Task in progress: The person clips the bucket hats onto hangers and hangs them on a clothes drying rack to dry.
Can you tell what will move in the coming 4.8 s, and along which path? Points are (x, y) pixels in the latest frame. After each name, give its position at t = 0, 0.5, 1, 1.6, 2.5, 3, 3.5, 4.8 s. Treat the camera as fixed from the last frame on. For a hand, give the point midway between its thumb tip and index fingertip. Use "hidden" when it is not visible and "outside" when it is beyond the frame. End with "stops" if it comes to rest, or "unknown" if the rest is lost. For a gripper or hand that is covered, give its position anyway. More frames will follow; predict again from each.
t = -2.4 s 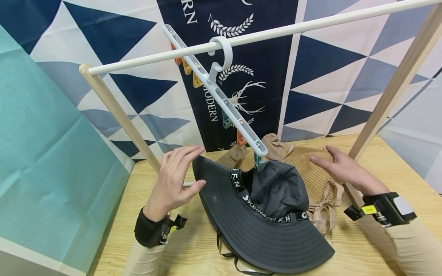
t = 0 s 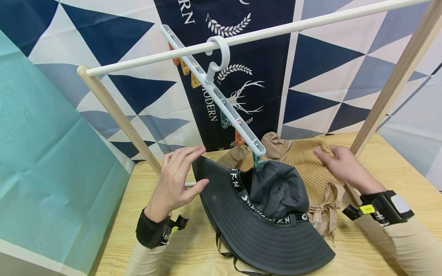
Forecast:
tan woven bucket hat with beige brim and bow: (311, 169) (312, 167) (315, 166) (322, 168) (332, 170) (337, 166) (339, 161) (337, 161)
right hand: (329, 156) (328, 151) (330, 150) (338, 149) (341, 146) (348, 141) (357, 136) (351, 141)

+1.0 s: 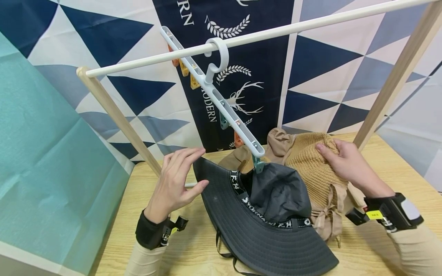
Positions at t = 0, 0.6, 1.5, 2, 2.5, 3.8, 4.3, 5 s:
tan woven bucket hat with beige brim and bow: (314, 167) (321, 168) (331, 171) (336, 167) (338, 162) (336, 162) (337, 160) (340, 155)
right hand: (329, 150) (337, 150) (340, 147) (347, 142) (356, 137) (350, 142) (349, 148) (356, 145)

